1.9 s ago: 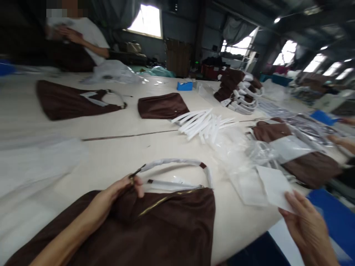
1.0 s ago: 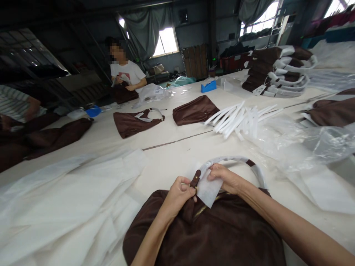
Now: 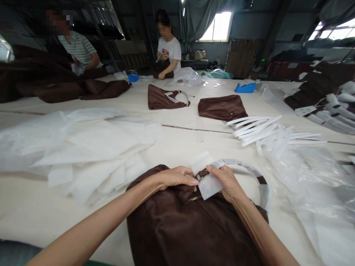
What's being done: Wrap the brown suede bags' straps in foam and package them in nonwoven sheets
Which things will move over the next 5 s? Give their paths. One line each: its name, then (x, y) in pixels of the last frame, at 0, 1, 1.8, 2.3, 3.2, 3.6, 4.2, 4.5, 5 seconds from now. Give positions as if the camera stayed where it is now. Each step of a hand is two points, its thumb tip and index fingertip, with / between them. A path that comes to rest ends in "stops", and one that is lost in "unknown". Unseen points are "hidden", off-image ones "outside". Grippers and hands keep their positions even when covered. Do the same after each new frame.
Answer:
brown suede bag: (194, 225) (190, 227) (191, 221) (193, 224) (190, 229) (193, 225) (193, 211) (188, 214) (190, 226)
small white foam sheet: (207, 181) (207, 180) (203, 176) (205, 177) (204, 171) (207, 167) (203, 160) (202, 166) (202, 168)
left hand: (201, 184)/(198, 185) (201, 189)/(203, 183) (201, 186)/(203, 184) (205, 192)/(206, 190) (205, 190)/(208, 179) (201, 168)/(199, 167) (200, 160)/(200, 156) (200, 162)/(197, 162) (199, 167)/(197, 162)
right hand: (207, 167)/(206, 170) (213, 179)/(211, 181) (208, 172)/(212, 177) (206, 172)/(210, 174) (214, 177)/(208, 182) (208, 170)/(208, 166) (198, 163)/(200, 158) (194, 166)/(196, 160) (201, 172)/(200, 169)

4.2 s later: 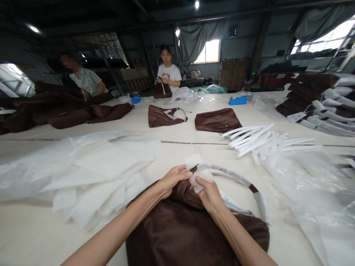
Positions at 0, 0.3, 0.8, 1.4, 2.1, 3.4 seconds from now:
brown suede bag: (191, 229) (187, 233) (189, 246) (193, 250) (188, 238) (185, 230)
small white foam sheet: (200, 174) (199, 180) (198, 182) (196, 180) (197, 183) (193, 192)
left hand: (195, 174)/(196, 170) (195, 176)/(194, 176) (195, 181)/(194, 177) (201, 189)/(200, 192) (195, 186)/(197, 191) (185, 177)/(198, 194)
right hand: (195, 177)/(197, 172) (192, 180)/(193, 174) (198, 186)/(197, 183) (199, 183)/(200, 184) (203, 180)/(201, 164) (206, 193)/(191, 193)

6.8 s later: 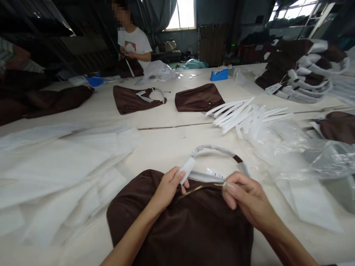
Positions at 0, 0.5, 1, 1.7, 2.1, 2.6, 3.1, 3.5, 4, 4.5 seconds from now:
brown suede bag: (186, 225) (181, 220) (183, 219) (181, 203) (179, 208) (175, 223) (181, 218) (182, 219) (186, 201) (186, 211)
small white foam sheet: (186, 169) (185, 171) (182, 172) (185, 170) (187, 169) (190, 170) (188, 169) (192, 166) (194, 157) (178, 146)
piece of clear tape: (224, 184) (186, 173) hidden hidden hidden hidden hidden hidden hidden hidden
left hand: (188, 171)/(187, 180) (182, 171)/(185, 183) (181, 171)/(184, 181) (183, 171)/(190, 168) (182, 170)/(185, 163) (183, 169)/(188, 174) (186, 176)/(189, 165) (189, 165)/(189, 170) (192, 162)/(188, 171) (181, 152)/(178, 162)
right hand: (230, 185)/(229, 195) (187, 172)/(193, 182) (186, 174)/(188, 181) (181, 167)/(181, 172) (186, 172)/(183, 179) (188, 171)/(190, 170) (191, 163)/(190, 164) (193, 160)/(191, 159) (202, 141)/(200, 146) (220, 155)/(218, 159)

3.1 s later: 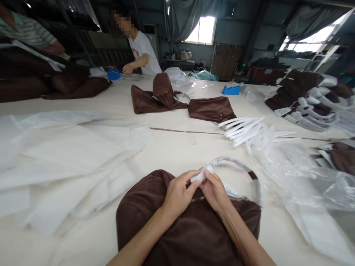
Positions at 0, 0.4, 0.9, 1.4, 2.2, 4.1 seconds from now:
brown suede bag: (191, 225) (194, 227) (196, 209) (198, 219) (194, 216) (217, 166)
small white foam sheet: (201, 175) (206, 173) (207, 165) (194, 151) (186, 149) hidden
left hand: (198, 182)/(202, 172) (204, 172)/(201, 177) (206, 169)/(200, 178) (198, 157)/(191, 167) (149, 192)/(147, 191) unknown
right hand: (206, 170)/(204, 171) (209, 167)/(204, 166) (217, 150)/(213, 155) (237, 167)/(233, 170) (241, 153)/(243, 148) (240, 193)/(240, 182)

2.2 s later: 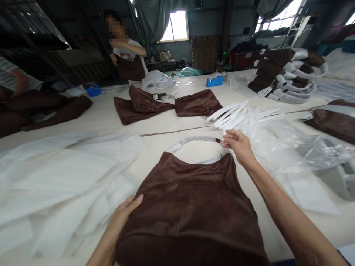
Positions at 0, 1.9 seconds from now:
brown suede bag: (191, 207) (207, 157)
right hand: (225, 140)/(227, 135) (232, 176)/(231, 167)

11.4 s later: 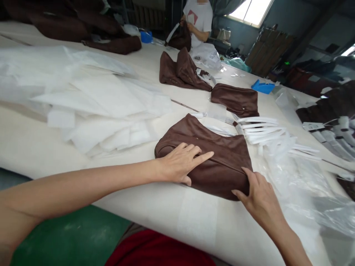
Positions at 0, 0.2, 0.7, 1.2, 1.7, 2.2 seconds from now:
brown suede bag: (206, 159) (208, 155) (208, 156) (211, 155) (204, 154) (207, 149)
small white foam sheet: (199, 115) (198, 114) (200, 114) (198, 115) (199, 112) (207, 111)
left hand: (191, 181)/(212, 153) (192, 172)/(210, 151) (196, 167)/(201, 161) (184, 166)/(191, 154) (171, 154)/(176, 155) (175, 153)/(175, 160)
right hand: (237, 184)/(242, 168) (230, 181)/(236, 168) (232, 182)/(234, 179) (218, 170)/(219, 171) (220, 170)/(216, 170) (241, 179)/(236, 185)

